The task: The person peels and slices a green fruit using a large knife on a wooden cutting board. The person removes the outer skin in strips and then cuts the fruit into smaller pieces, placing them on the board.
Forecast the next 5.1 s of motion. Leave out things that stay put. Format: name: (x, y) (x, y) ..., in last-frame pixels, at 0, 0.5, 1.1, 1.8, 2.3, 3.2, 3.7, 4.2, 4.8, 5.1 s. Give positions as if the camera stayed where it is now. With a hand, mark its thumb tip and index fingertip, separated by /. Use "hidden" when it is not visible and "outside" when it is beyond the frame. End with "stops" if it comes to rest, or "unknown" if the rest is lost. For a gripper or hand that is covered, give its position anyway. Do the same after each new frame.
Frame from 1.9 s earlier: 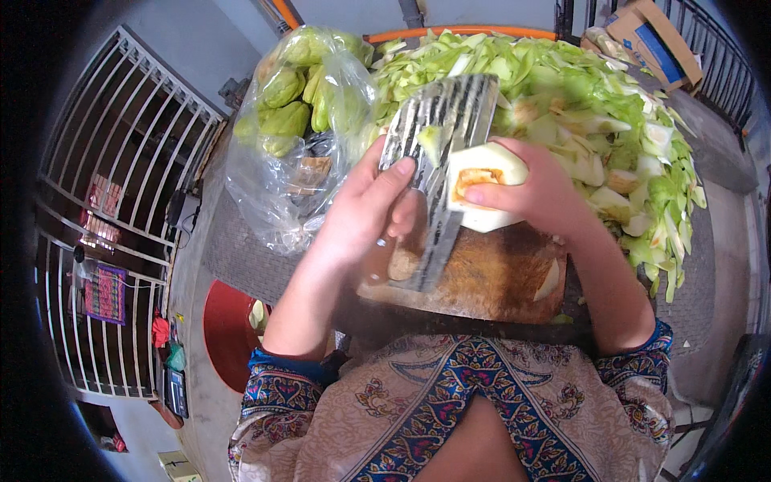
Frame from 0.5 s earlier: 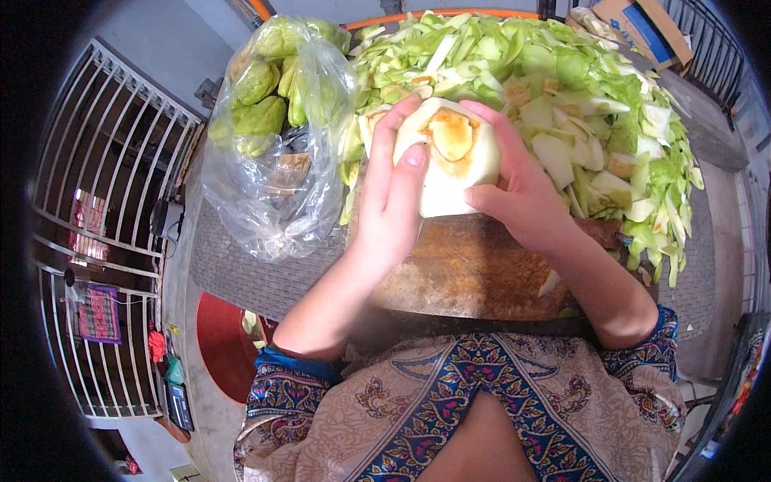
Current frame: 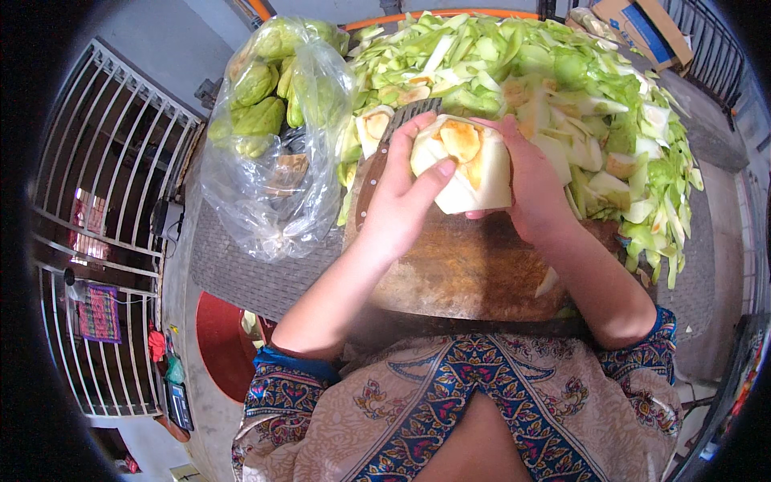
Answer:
large cleaver with wooden handle: (400, 135) (400, 135) (400, 135) (400, 135) (399, 152) (394, 134) (392, 148) (398, 155) (376, 156) (377, 149)
peeled pale chayote: (463, 164) (451, 156) (445, 164) (430, 154) (305, 126) (331, 148) (344, 159) (351, 170) (341, 175) (342, 175)
left hand: (451, 160)/(433, 119) (443, 174)/(427, 102) (443, 193)/(417, 102) (410, 155)/(416, 117) (260, 132)/(298, 103) (291, 139)/(317, 115) (321, 146)/(339, 122) (347, 153)/(357, 133) (315, 157)/(340, 133) (343, 164)/(342, 135)
right hand: (503, 122)/(466, 123) (487, 158)/(463, 114) (494, 164)/(483, 167) (510, 135)/(519, 96) (366, 196)/(393, 170) (429, 121)/(423, 120) (423, 131)/(424, 139) (421, 142)/(425, 146) (402, 165)/(402, 152) (401, 171)/(406, 153)

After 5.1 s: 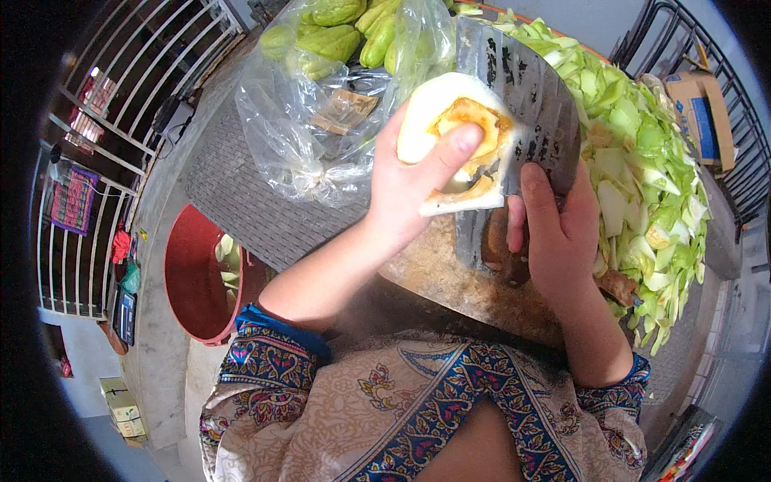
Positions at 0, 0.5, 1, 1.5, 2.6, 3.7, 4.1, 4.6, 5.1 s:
large cleaver with wooden handle: (528, 139) (542, 132) (562, 136) (615, 171) (594, 166) (572, 190) (542, 191) (552, 179) (577, 184)
peeled pale chayote: (458, 142) (474, 132) (503, 122) (469, 113) (431, 158) (456, 175) (470, 199) (448, 173) (461, 197)
left hand: (476, 133)/(467, 100) (485, 129)/(477, 96) (451, 96)/(426, 66) (468, 132)/(462, 88) (415, 138)/(439, 110) (476, 177)/(463, 138) (487, 194)/(479, 165) (457, 156)/(464, 141) (466, 196)/(458, 133)
right hand: (524, 167)/(522, 150) (538, 161)/(540, 155) (576, 129)/(571, 131) (633, 160)/(624, 140) (597, 174)/(579, 125) (594, 174)/(571, 141) (566, 183)/(547, 171) (554, 177)/(541, 142) (588, 164)/(580, 134)

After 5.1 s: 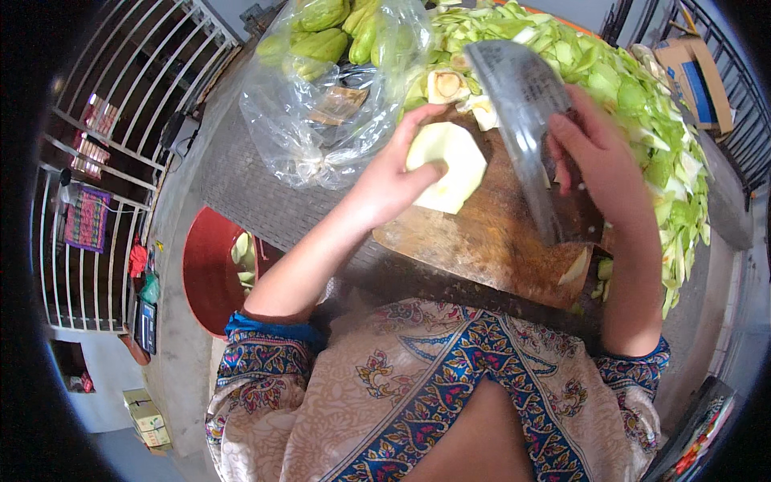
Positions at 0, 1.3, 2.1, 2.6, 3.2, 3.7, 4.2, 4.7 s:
large cleaver with wooden handle: (530, 130) (545, 207) (566, 218) (574, 230) (582, 221) (593, 181) (566, 216) (630, 247)
peeled pale chayote: (446, 166) (525, 226) (530, 221) stops
left hand: (449, 164)/(438, 111) (495, 255)/(518, 231) (497, 252)/(518, 226) (497, 250)/(518, 226) (500, 250)/(522, 225) (500, 249)/(524, 222) (496, 247)/(513, 224) (501, 249)/(519, 227)
right hand: (555, 120)/(549, 96) (570, 250)/(565, 215) (602, 248)/(608, 232) (613, 261)/(616, 248) (619, 254)/(624, 239) (635, 216)/(632, 187) (592, 246)/(601, 233) (657, 276)/(658, 263)

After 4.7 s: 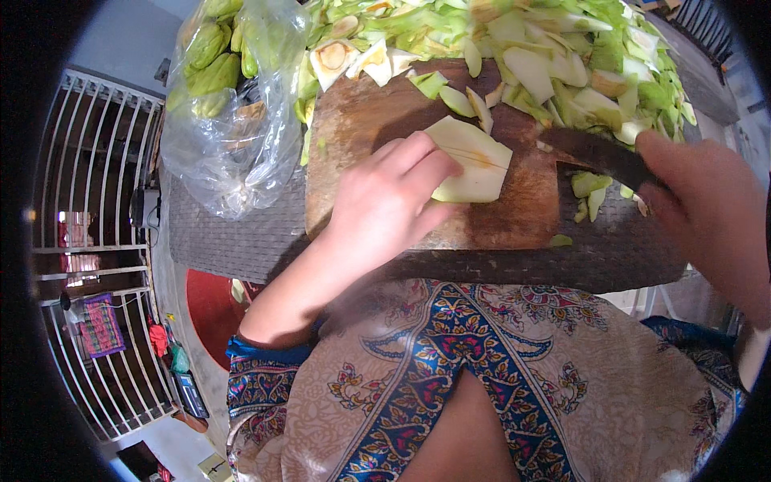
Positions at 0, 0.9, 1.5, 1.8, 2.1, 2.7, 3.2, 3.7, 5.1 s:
large cleaver with wooden handle: (596, 154) (526, 161) (577, 85) (476, 89) (480, 95) (494, 100) stops
peeled pale chayote: (466, 160) (467, 160) (466, 169) (465, 179) (466, 182) (453, 198) (449, 200) (449, 200) (177, 292)
left hand: (442, 204)/(450, 173) (444, 203)/(452, 171) (449, 213)/(450, 184) (437, 205)/(429, 140) (449, 212)/(453, 126) (448, 222)/(443, 179) (435, 236)/(446, 214) (423, 242)/(436, 221) (181, 297)/(182, 287)
right hand: (642, 182)/(640, 165) (596, 183)/(587, 152) (624, 125)/(607, 89) (503, 112)/(489, 89) (511, 149)/(504, 121) (494, 198)/(494, 182) (489, 218)/(478, 171) (488, 212)/(475, 169) (529, 199)/(511, 145)

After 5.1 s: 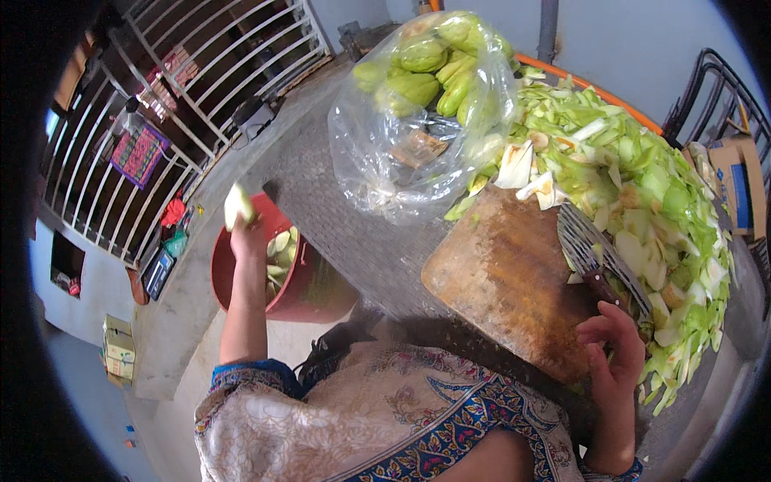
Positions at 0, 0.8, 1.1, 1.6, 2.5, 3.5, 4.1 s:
large cleaver with wooden handle: (599, 259) (596, 264) (668, 222) (675, 244) (682, 249) (679, 246) (583, 291)
whole green chayote: (411, 89) (411, 89) (411, 89) (411, 89) (414, 100) (413, 105) (411, 107)
left hand: (239, 214)/(245, 208) (509, 232)/(518, 219) (497, 112)/(500, 99) (454, 94)/(447, 85) (409, 126)/(400, 75) (429, 93)/(424, 92) (422, 85)/(415, 95)
right hand: (588, 345)/(600, 306) (598, 316)/(612, 289) (648, 302)/(670, 280) (647, 306)/(664, 285) (652, 306)/(671, 290) (652, 308)/(670, 295) (586, 338)/(604, 324)

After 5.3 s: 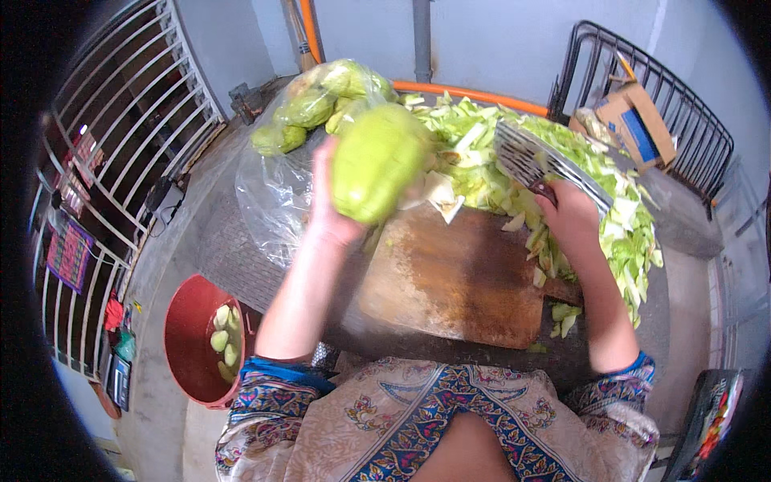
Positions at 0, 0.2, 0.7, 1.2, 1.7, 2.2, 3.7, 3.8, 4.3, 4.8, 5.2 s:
large cleaver with wooden handle: (545, 169) (518, 165) (446, 267) (458, 238) (490, 225) (437, 279) (527, 196) (482, 236) (464, 248) (440, 281) (507, 209)
whole green chayote: (378, 163) (448, 209) (439, 215) (446, 231) (428, 223) (454, 221) (430, 226) (423, 227) (430, 230) (439, 220) (410, 224)
left hand: (328, 137)/(383, 132) (409, 187)/(445, 181) (377, 205)/(427, 197) (396, 204)/(429, 201) (384, 192)/(418, 186) (413, 206)/(452, 208) (384, 197)/(422, 191) (381, 201)/(419, 196) (381, 207)/(426, 201) (387, 201)/(434, 197) (353, 198)/(400, 179)
right hand: (538, 197)/(549, 186) (520, 217)/(528, 206) (445, 315)/(481, 291) (454, 283)/(494, 274) (481, 264)/(516, 269) (436, 334)/(480, 309) (516, 235)/(541, 251) (472, 284)/(513, 279) (455, 289)/(497, 279) (440, 342)/(488, 309) (487, 243)/(518, 252)

